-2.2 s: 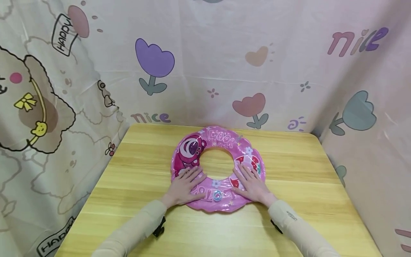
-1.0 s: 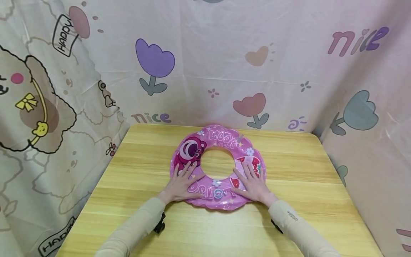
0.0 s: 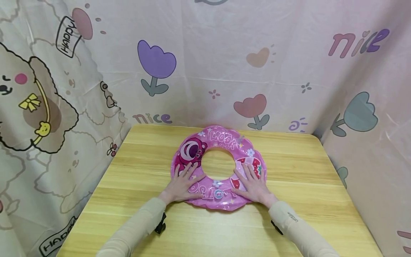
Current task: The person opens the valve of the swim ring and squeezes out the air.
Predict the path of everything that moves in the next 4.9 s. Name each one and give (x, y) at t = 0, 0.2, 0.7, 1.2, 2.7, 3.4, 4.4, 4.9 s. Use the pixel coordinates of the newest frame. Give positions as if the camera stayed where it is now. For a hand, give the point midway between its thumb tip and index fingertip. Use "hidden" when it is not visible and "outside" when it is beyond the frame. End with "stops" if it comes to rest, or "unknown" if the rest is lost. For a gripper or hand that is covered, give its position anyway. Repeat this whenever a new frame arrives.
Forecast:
left hand: (199, 187) (199, 187) (199, 187) (199, 187) (209, 184) (214, 186) (197, 184) (195, 187)

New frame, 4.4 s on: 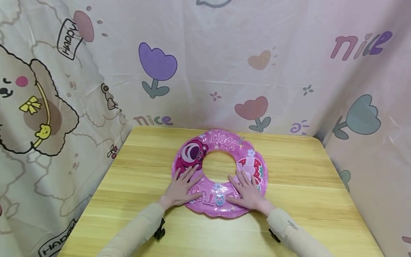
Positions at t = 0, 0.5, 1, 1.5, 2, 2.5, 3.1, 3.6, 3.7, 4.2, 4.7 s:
pink inflatable swim ring: (220, 172) (220, 172) (220, 172) (220, 173) (221, 172) (229, 172) (229, 174) (228, 173) stops

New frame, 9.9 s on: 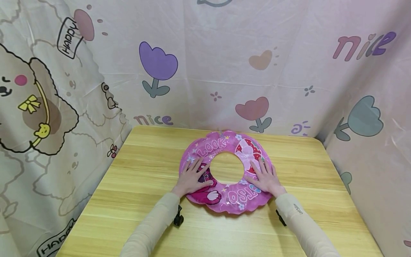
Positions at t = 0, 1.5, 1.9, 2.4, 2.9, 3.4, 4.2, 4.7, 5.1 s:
pink inflatable swim ring: (227, 171) (223, 172) (223, 171) (222, 168) (222, 168) (222, 169) (221, 169) stops
left hand: (206, 173) (215, 195) (212, 191) (199, 176) (198, 174) (200, 169) (200, 164) (201, 164) (197, 160)

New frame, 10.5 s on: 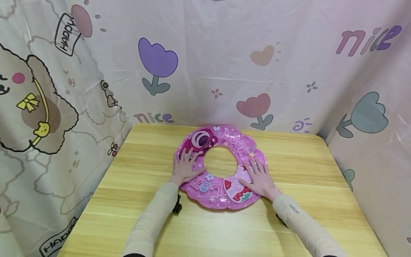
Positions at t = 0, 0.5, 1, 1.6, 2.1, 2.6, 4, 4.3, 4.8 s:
right hand: (240, 172) (239, 172) (239, 172) (239, 165) stops

